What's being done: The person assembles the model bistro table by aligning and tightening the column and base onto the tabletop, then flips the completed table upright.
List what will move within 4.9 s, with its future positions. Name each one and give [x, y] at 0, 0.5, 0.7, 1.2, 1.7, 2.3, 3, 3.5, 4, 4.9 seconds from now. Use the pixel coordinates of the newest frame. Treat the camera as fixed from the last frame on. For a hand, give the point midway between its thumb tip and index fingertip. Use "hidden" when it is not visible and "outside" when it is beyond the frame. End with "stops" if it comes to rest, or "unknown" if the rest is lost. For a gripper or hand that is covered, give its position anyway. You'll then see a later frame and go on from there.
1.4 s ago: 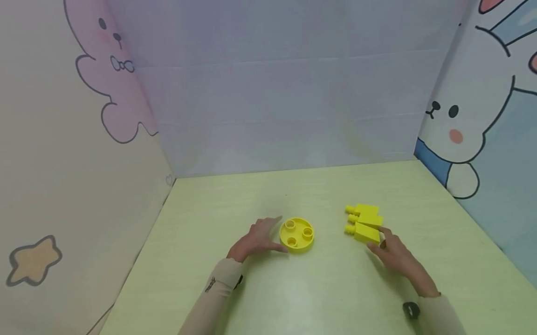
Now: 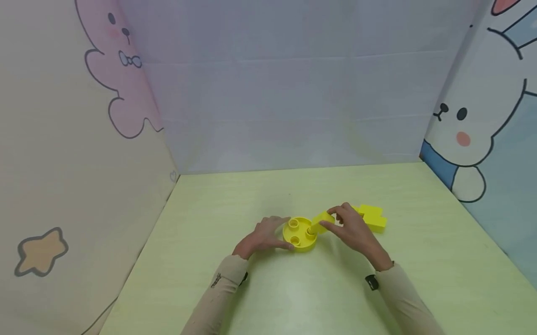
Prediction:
yellow square leg with threaded tip: [321, 223] [315, 223] [314, 224] [314, 224] [314, 225] [312, 224] [307, 223] [306, 220] [309, 220] [316, 223]
right hand: [323, 220] [313, 223] [311, 223] [316, 222] [318, 224] [317, 225] [304, 221] [307, 218] [308, 216] [317, 221]

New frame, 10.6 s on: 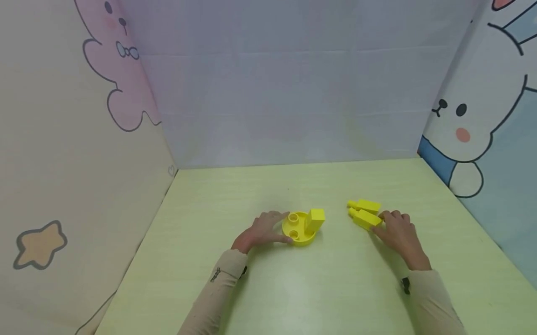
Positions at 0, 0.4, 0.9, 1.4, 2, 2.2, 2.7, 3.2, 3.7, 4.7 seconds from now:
yellow square leg with threaded tip: [367, 219] [350, 206] [306, 199] [300, 206] [297, 206] [295, 205] [295, 206] [297, 207] [300, 209] [296, 213]
right hand: [375, 223] [352, 204] [307, 197] [299, 201] [291, 203] [289, 203] [290, 200] [298, 202] [303, 208] [296, 212]

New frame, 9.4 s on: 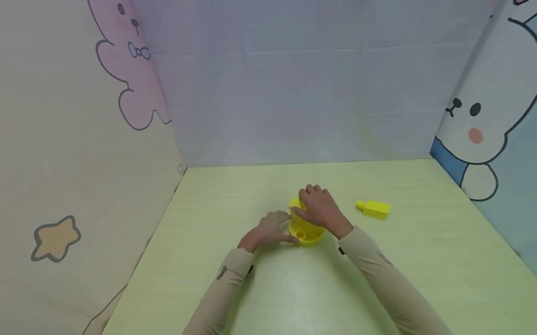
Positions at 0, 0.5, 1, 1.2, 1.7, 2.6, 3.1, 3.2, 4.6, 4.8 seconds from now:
yellow square leg with threaded tip: [376, 208] [376, 208] [376, 208] [376, 208] [376, 209] [376, 210] [371, 212] [364, 211] [304, 225] [304, 224]
right hand: [297, 207] [296, 204] [299, 203] [299, 203] [348, 193] [385, 213] [376, 210] [370, 210] [303, 225] [303, 224]

